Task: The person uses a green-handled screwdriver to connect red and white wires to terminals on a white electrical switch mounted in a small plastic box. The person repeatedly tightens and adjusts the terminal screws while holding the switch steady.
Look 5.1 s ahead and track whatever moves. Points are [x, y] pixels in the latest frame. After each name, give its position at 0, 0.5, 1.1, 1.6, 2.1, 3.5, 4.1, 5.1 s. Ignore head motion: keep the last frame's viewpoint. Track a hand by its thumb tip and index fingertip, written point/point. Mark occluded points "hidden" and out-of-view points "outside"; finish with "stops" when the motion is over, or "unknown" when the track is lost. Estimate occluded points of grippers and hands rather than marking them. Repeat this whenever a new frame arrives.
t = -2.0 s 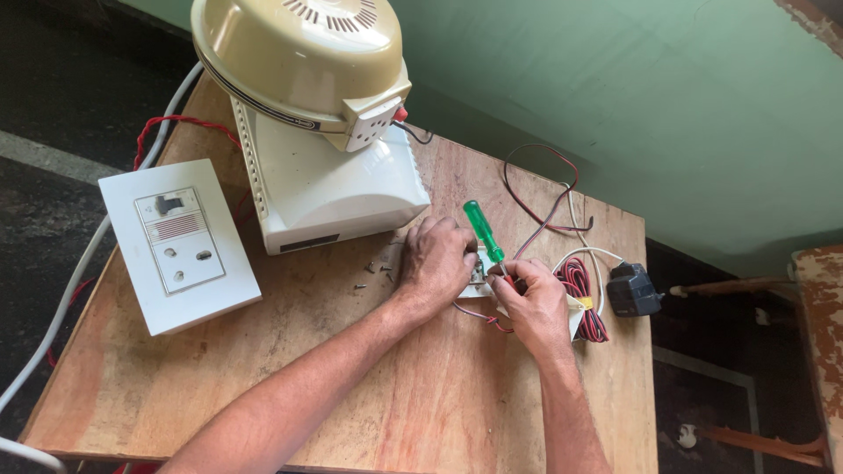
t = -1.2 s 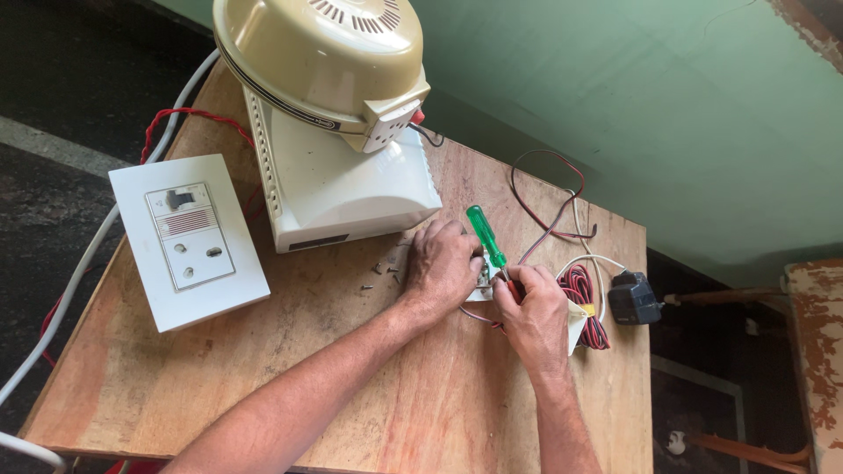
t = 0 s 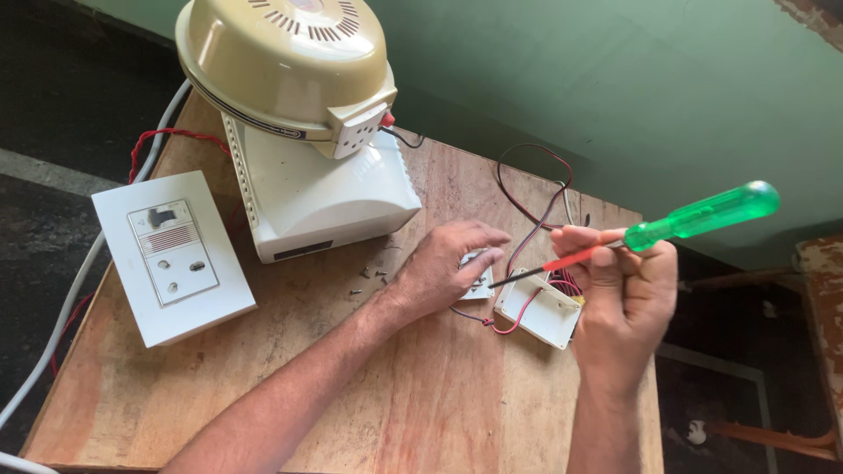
green-handled screwdriver: [619, 244] [605, 241] [601, 242] [613, 255] [597, 237] [586, 255] [628, 260] [626, 264]
small white switch and socket plate: [470, 276] [460, 275] [460, 275] [460, 275] [463, 274] [477, 261] [470, 275] [473, 276]
left hand: [497, 255]/[504, 242] [506, 275]/[518, 262] [506, 274]/[515, 264] [515, 285]/[517, 266] [515, 280]/[520, 266] [440, 252]/[468, 221] [462, 315]/[466, 248] [462, 314]/[465, 250]
right hand: [601, 245]/[609, 241] [588, 238]/[593, 239] [580, 244]/[594, 240] [559, 239]/[578, 248] [568, 242]/[581, 238] [550, 260]/[554, 248] [580, 258]/[676, 219] [696, 250]/[752, 246]

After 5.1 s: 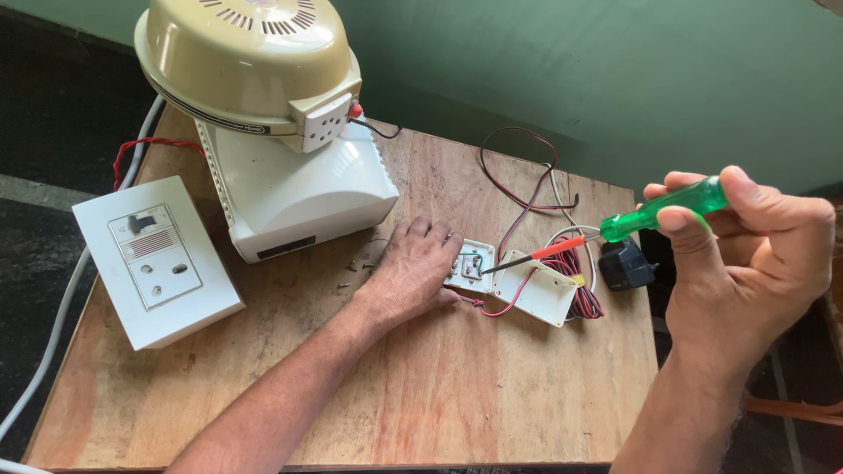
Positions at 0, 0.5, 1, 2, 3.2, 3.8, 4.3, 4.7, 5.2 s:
green-handled screwdriver: [599, 234] [583, 241] [584, 241] [586, 231] [621, 291] [606, 268] [624, 302] [719, 348] [523, 278]
left hand: [456, 303]/[454, 239] [456, 302]/[452, 240] [454, 299]/[453, 237] [455, 293]/[452, 236] [432, 242]/[438, 220] [434, 249]/[446, 225] [450, 262]/[463, 239] [437, 259]/[467, 241] [443, 266]/[476, 252]
right hand: [664, 214]/[720, 205] [637, 215]/[705, 219] [630, 234]/[703, 228] [627, 214]/[701, 219] [699, 308]/[688, 279] [640, 265]/[713, 246] [666, 302]/[726, 275] [684, 267]/[689, 252] [494, 279]/[498, 272]

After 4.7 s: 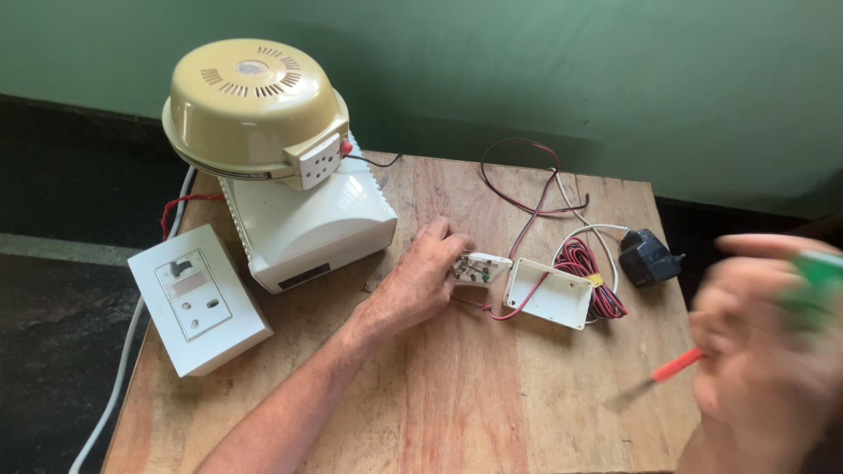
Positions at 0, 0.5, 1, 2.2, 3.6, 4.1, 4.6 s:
green-handled screwdriver: [724, 336] [527, 282] [522, 278] [527, 318] [672, 340] [629, 316] [600, 288]
small white switch and socket plate: [477, 269] [478, 277] [474, 279] [469, 299] [457, 290] stops
small open white plastic box: [548, 294] [563, 288] [578, 281] [564, 296] [541, 299] stops
left hand: [444, 272]/[470, 251] [447, 278]/[475, 261] [452, 275]/[460, 252] [477, 319]/[492, 323] [465, 307]/[472, 310] stops
right hand: [675, 255]/[684, 239] [498, 286]/[502, 279] [503, 289]/[499, 279] [513, 318]/[501, 295] [744, 369]/[766, 282] [710, 321]/[694, 304] [646, 280]/[708, 240]

